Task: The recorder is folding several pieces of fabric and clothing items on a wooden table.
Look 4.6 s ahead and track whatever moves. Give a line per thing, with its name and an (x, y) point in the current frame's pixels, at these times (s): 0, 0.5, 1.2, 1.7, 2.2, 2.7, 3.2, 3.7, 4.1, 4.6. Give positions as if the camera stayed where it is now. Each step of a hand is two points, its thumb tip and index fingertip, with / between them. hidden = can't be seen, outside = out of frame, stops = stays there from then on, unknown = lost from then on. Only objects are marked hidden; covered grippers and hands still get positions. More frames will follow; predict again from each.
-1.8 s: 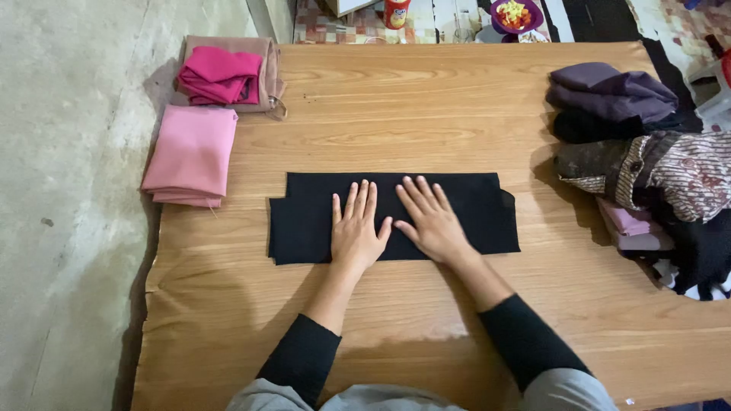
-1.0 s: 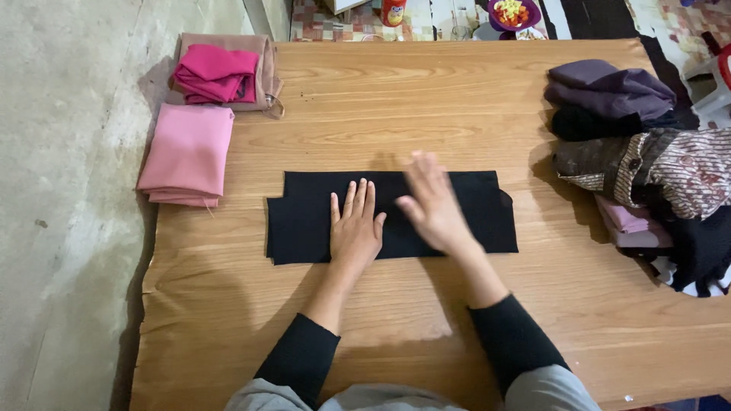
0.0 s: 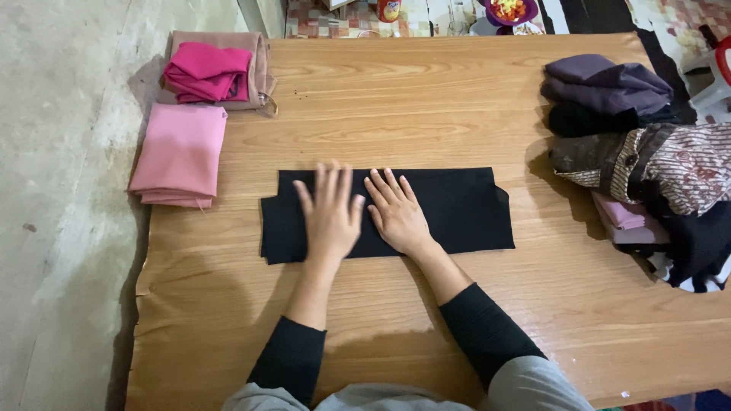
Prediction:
black fabric piece: (386, 213) (386, 213) (386, 213) (386, 213) (386, 213) (386, 213) (378, 216) (389, 228) (377, 231) (376, 233)
left hand: (358, 193)/(341, 162) (368, 207)/(361, 179) (366, 207)/(361, 180) (367, 208)/(361, 180) (363, 207)/(353, 177) (313, 194)/(285, 169) (357, 239)/(342, 206) (379, 267)/(370, 266) (375, 186)/(380, 175) (385, 208)/(370, 156)
right hand: (370, 208)/(368, 178) (370, 207)/(369, 179) (448, 173)/(464, 145) (364, 209)/(369, 177) (374, 204)/(384, 172) (372, 204)/(383, 172) (371, 205)/(379, 168) (360, 233)/(356, 195) (346, 249)/(345, 210) (363, 340)/(338, 289)

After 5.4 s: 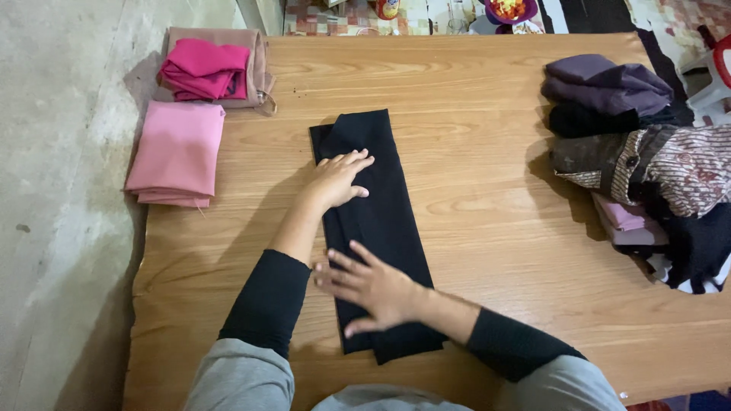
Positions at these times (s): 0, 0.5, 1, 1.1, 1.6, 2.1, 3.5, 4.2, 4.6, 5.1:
black fabric piece: (375, 233) (375, 233) (375, 233) (375, 233) (375, 233) (375, 233) (375, 233) (373, 234) (375, 213) (367, 203)
left hand: (366, 196)/(373, 158) (405, 246)/(404, 203) (407, 243)/(405, 201) (406, 244)/(404, 202) (406, 248)/(397, 216) (431, 368)/(453, 322) (329, 303)/(353, 288) (359, 320)/(371, 310) (342, 201)/(326, 194) (339, 177)/(318, 164)
right hand: (344, 335)/(318, 279) (349, 357)/(328, 307) (348, 382)/(329, 318) (351, 380)/(330, 330) (359, 202)/(346, 192) (358, 207)/(345, 192) (404, 261)/(393, 243) (428, 309)/(414, 301) (413, 184)/(408, 184) (398, 169)/(405, 151)

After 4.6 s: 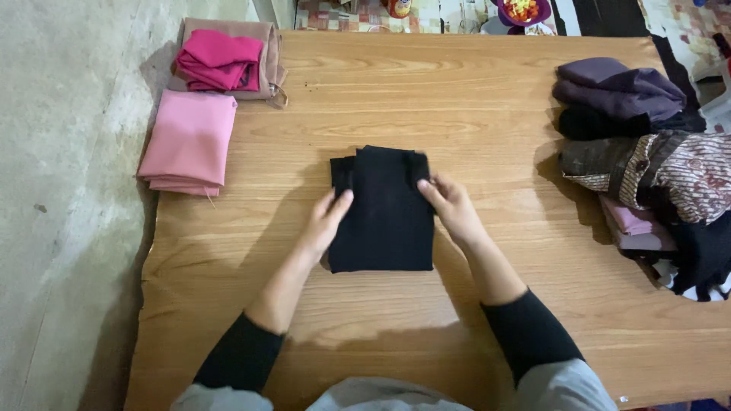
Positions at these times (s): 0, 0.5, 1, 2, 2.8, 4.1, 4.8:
black fabric piece: (382, 211) (374, 202) (386, 198) (379, 202) (372, 218) (375, 206) (366, 202)
left hand: (350, 198)/(333, 191) (347, 175)/(326, 162) (373, 195)/(375, 160) (374, 199)/(368, 170) (380, 202)/(383, 175) (386, 206)/(370, 177) (346, 188)/(322, 160)
right hand: (421, 184)/(416, 183) (406, 168)/(414, 151) (364, 180)/(375, 152) (378, 193)/(377, 165) (399, 184)/(408, 159) (372, 194)/(370, 174) (384, 191)/(391, 164)

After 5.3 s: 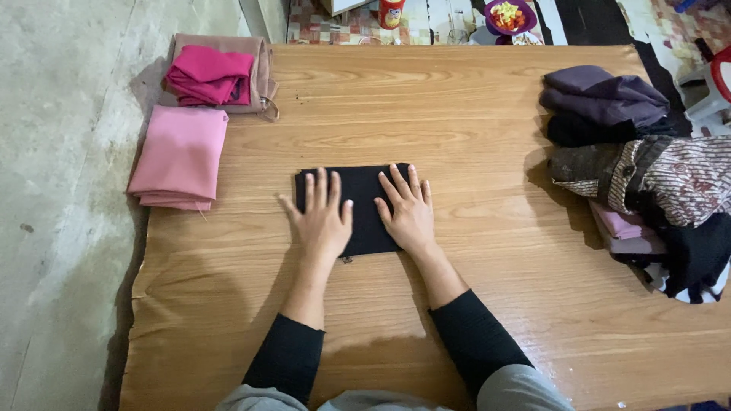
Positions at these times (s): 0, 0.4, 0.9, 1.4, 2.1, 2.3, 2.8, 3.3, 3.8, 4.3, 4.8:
left hand: (354, 199)/(337, 171) (359, 199)/(347, 169) (357, 203)/(335, 173) (356, 204)/(342, 175) (385, 218)/(372, 187) (353, 203)/(336, 174) (347, 202)/(316, 176) (332, 197)/(311, 174) (353, 196)/(325, 167) (344, 202)/(335, 174) (343, 202)/(325, 177)
right hand: (376, 201)/(382, 174) (377, 201)/(383, 173) (385, 189)/(394, 162) (374, 194)/(385, 163) (384, 192)/(398, 163) (385, 192)/(398, 162) (386, 193)/(399, 162) (386, 192)/(398, 163) (387, 193)/(399, 164) (345, 193)/(347, 162) (375, 190)/(388, 160)

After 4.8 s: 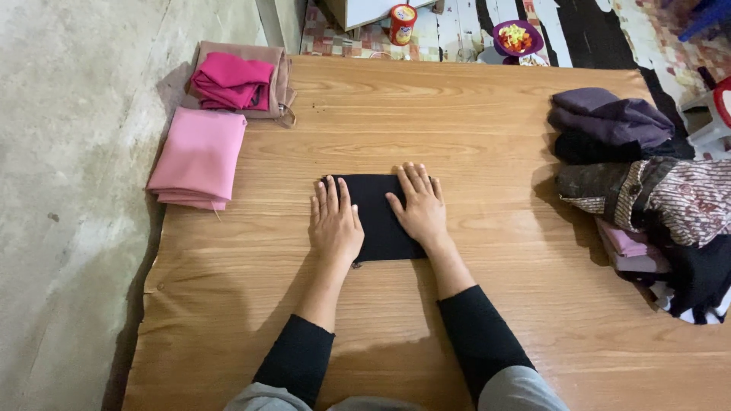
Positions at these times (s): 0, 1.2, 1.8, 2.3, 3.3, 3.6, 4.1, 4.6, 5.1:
black fabric piece: (378, 218) (378, 218) (375, 226) (373, 190) (376, 198) stops
left hand: (355, 205)/(339, 180) (356, 187)/(340, 161) (342, 220)/(339, 187) (361, 217)/(358, 185) (381, 215)/(373, 184) (370, 212)/(360, 179) (385, 194)/(375, 166) (374, 203)/(358, 173) (373, 201)/(357, 172)
right hand: (388, 194)/(401, 165) (372, 209)/(371, 181) (369, 219)/(368, 187) (372, 215)/(371, 187) (368, 192)/(368, 165) (376, 197)/(375, 173) (371, 204)/(373, 172) (380, 197)/(392, 170) (383, 193)/(390, 169)

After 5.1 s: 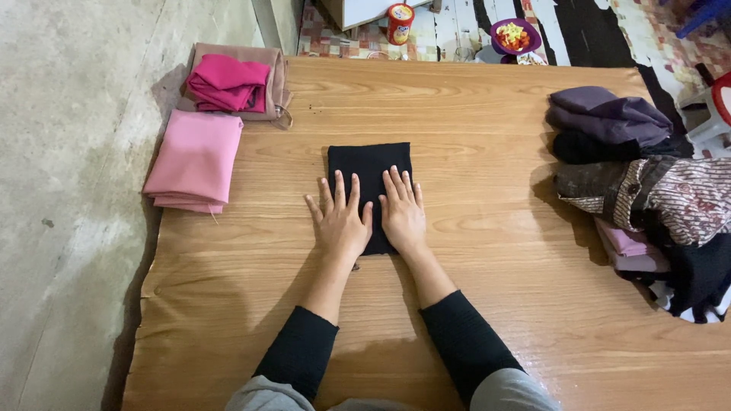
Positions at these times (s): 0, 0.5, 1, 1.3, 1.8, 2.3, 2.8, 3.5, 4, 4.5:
left hand: (370, 204)/(354, 175) (363, 204)/(355, 177) (367, 203)/(354, 177) (366, 203)/(354, 177) (363, 204)/(355, 178) stops
right hand: (380, 195)/(387, 171) (379, 196)/(387, 172) (381, 195)/(387, 172) (374, 200)/(388, 173) (381, 195)/(387, 173) (396, 193)/(389, 175) (391, 192)/(389, 173) (371, 202)/(386, 175) stops

